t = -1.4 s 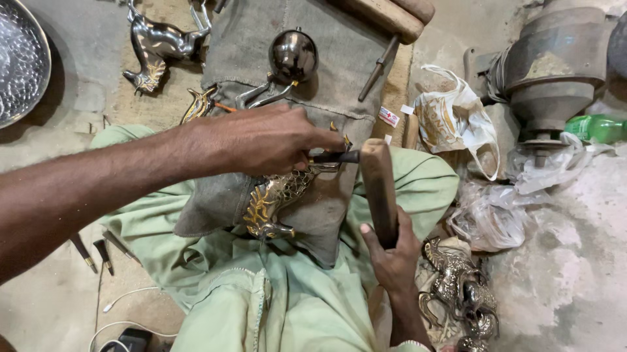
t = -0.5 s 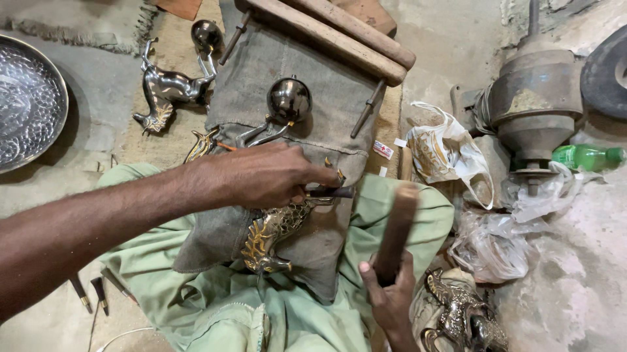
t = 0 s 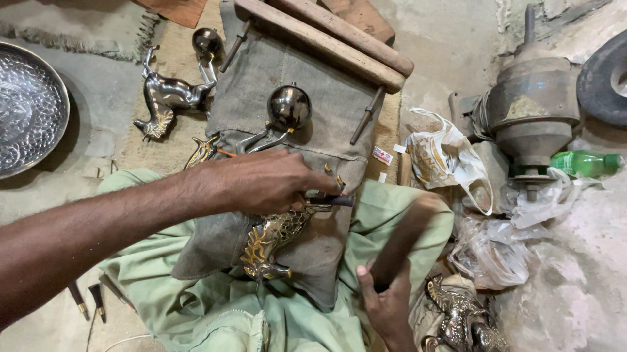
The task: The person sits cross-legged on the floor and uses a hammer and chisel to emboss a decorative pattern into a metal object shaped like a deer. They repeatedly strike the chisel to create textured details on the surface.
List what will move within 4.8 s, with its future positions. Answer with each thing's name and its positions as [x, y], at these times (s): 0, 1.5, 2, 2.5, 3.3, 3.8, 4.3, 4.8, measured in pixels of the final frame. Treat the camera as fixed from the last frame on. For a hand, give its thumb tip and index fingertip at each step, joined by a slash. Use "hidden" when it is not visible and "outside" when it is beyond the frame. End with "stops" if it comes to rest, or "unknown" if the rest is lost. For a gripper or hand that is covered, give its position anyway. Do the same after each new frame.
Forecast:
wooden striking stick (mallet): [402, 244] [392, 192] [377, 195] [379, 194] [392, 176] [399, 175] [421, 172] [445, 165]
small dark chisel: [330, 200] [324, 191] [318, 197] [324, 192] [316, 188] [320, 183] stops
left hand: [298, 206]/[339, 193] [284, 206]/[331, 176] [284, 207]/[330, 180] [294, 205]/[333, 175] [284, 208]/[323, 165] [286, 209]/[324, 167] [291, 208]/[327, 166] [292, 207]/[327, 169]
right hand: [357, 270]/[381, 253] [400, 222]/[416, 189] [408, 217]/[420, 192] [391, 228]/[402, 196] [423, 184]/[431, 165] [429, 183]/[432, 166] [419, 192]/[435, 165] [422, 194]/[436, 176]

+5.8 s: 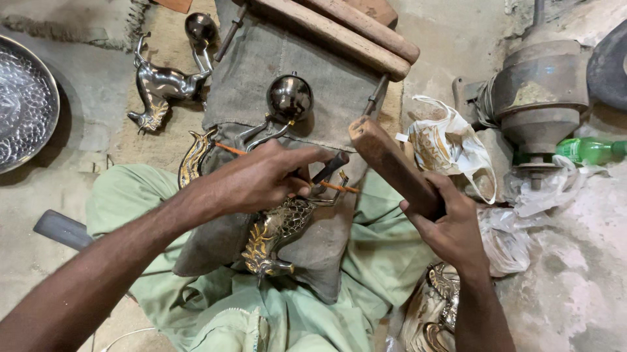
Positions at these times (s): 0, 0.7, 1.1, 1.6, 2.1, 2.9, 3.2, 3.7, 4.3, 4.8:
wooden striking stick (mallet): [399, 171] [398, 162] [434, 145] [407, 173] [403, 213] [405, 230] [417, 214] [460, 143] [416, 169] [448, 163]
small dark chisel: [329, 168] [327, 163] [325, 161] [332, 180] [338, 197] [341, 206] [329, 177] [328, 171] [329, 174] [333, 176]
left hand: [303, 187]/[332, 157] [307, 187]/[324, 161] [304, 181]/[325, 153] [309, 193]/[344, 167] [306, 203]/[352, 183] [295, 207]/[351, 194] [300, 196]/[336, 171] [311, 193]/[335, 158] [302, 195]/[335, 158] [297, 197]/[335, 163]
right hand: [403, 206]/[422, 175] [424, 191]/[430, 161] [415, 199]/[425, 171] [401, 218]/[422, 194] [406, 237]/[431, 214] [392, 247]/[415, 234] [400, 240]/[425, 217] [435, 188]/[462, 157] [445, 194]/[459, 162] [452, 203]/[472, 177]

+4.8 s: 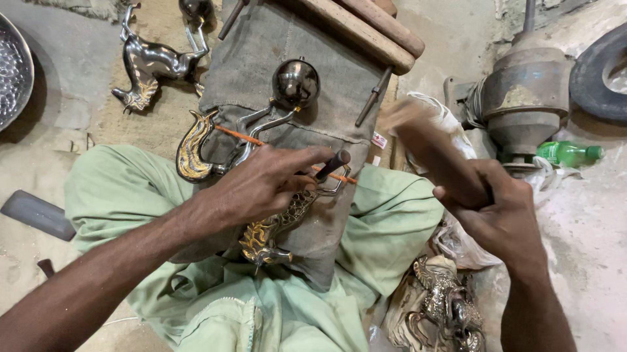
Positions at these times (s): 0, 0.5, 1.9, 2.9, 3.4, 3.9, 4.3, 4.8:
wooden striking stick (mallet): [441, 158] [468, 148] [398, 229] [464, 224] [437, 223] [418, 223] [410, 221] [431, 233]
small dark chisel: [331, 166] [334, 166] [353, 200] [348, 185] [348, 186] [349, 188] stops
left hand: [293, 186]/[335, 153] [311, 184]/[341, 153] [308, 203]/[354, 189] [316, 193]/[366, 176] [311, 194]/[361, 175] [312, 192]/[367, 179] [307, 193]/[361, 180] [304, 194]/[358, 181]
right hand: [443, 197]/[463, 173] [431, 209]/[449, 180] [391, 257]/[412, 245] [415, 242]/[440, 230] [415, 251]/[444, 231] [415, 253]/[451, 229] [409, 254]/[441, 236] [408, 252]/[433, 242]

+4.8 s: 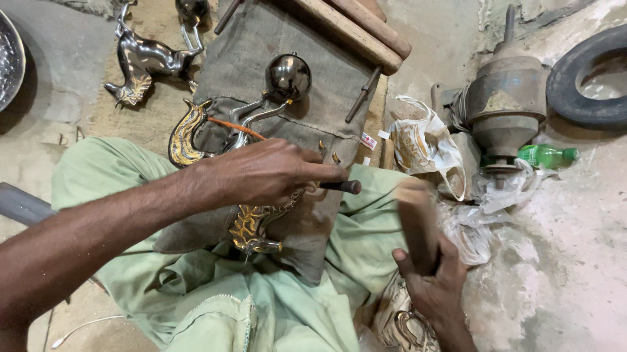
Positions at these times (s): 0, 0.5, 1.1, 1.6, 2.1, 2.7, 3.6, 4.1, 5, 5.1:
wooden striking stick (mallet): [418, 230] [387, 217] [387, 220] [382, 191] [382, 174] [381, 178] [379, 186] [395, 180] [367, 161] [376, 151]
small dark chisel: [339, 186] [343, 181] [340, 190] [329, 162] [323, 162] [322, 161] [325, 167] [244, 137] [255, 188] [257, 184]
left hand: [295, 188]/[348, 175] [300, 185]/[355, 170] [297, 196]/[343, 182] [296, 183]/[329, 151] [295, 183]/[325, 150] [297, 181]/[323, 150] [287, 185]/[329, 155] [266, 168]/[252, 136] [281, 187]/[273, 165] [282, 187]/[271, 161]
right hand: [397, 248]/[421, 239] [374, 250]/[403, 232] [379, 249]/[407, 231] [385, 220]/[407, 198] [393, 200]/[410, 175] [398, 209]/[412, 181] [390, 213]/[408, 193] [390, 213]/[415, 187] [395, 168]/[395, 136] [394, 148]/[396, 125]

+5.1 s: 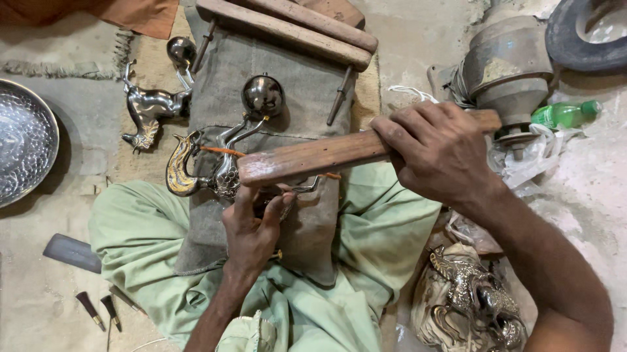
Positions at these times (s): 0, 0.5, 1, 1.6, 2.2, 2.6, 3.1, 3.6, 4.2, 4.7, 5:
wooden striking stick (mallet): [364, 147] [371, 133] [393, 143] [400, 144] [383, 150] [384, 150] [396, 149] [404, 123] [386, 133] [373, 145] [345, 159]
small dark chisel: [260, 199] [264, 202] [264, 206] [264, 207] [264, 211] [264, 212] [265, 211] [272, 210] [238, 176] [247, 173] [259, 184]
left hand: [284, 198]/[268, 175] [290, 196]/[274, 177] [284, 198]/[277, 181] [286, 198]/[277, 182] [283, 198]/[277, 177] [286, 198]/[281, 181] [284, 202]/[270, 178] [296, 203]/[275, 184] [263, 191]/[237, 159] [268, 196]/[251, 156] [269, 206]/[263, 167]
right hand: [384, 141]/[376, 119] [386, 124]/[381, 104] [403, 138]/[391, 115] [408, 135]/[397, 118] [413, 136]/[400, 121] [418, 138]/[402, 114] [415, 131]/[396, 116] [394, 123]/[388, 98] [420, 157]/[423, 114] [388, 181]/[407, 146] [366, 201]/[381, 153]

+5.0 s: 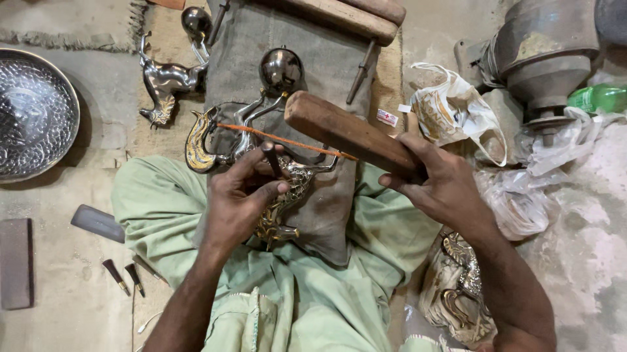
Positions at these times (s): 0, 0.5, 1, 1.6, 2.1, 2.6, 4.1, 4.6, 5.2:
wooden striking stick (mallet): [362, 140] [346, 131] [348, 116] [323, 142] [334, 132] [357, 103] [325, 117] [292, 137] [278, 124]
small dark chisel: [274, 163] [295, 169] [299, 172] [298, 172] [300, 166] [300, 164] [263, 167] [263, 177] [270, 170]
left hand: [284, 185]/[278, 146] [289, 190]/[299, 154] [294, 194]/[294, 166] [295, 187]/[297, 151] [291, 185]/[298, 153] [286, 186]/[301, 149] [279, 186]/[261, 151] [279, 189]/[263, 168] [279, 190]/[267, 156]
right hand: [382, 183]/[401, 134] [380, 164]/[380, 124] [384, 163]/[372, 122] [375, 154]/[366, 116] [378, 157]/[373, 121] [384, 162]/[375, 122] [358, 155]/[370, 119] [349, 129]/[331, 103] [355, 125]/[340, 101]

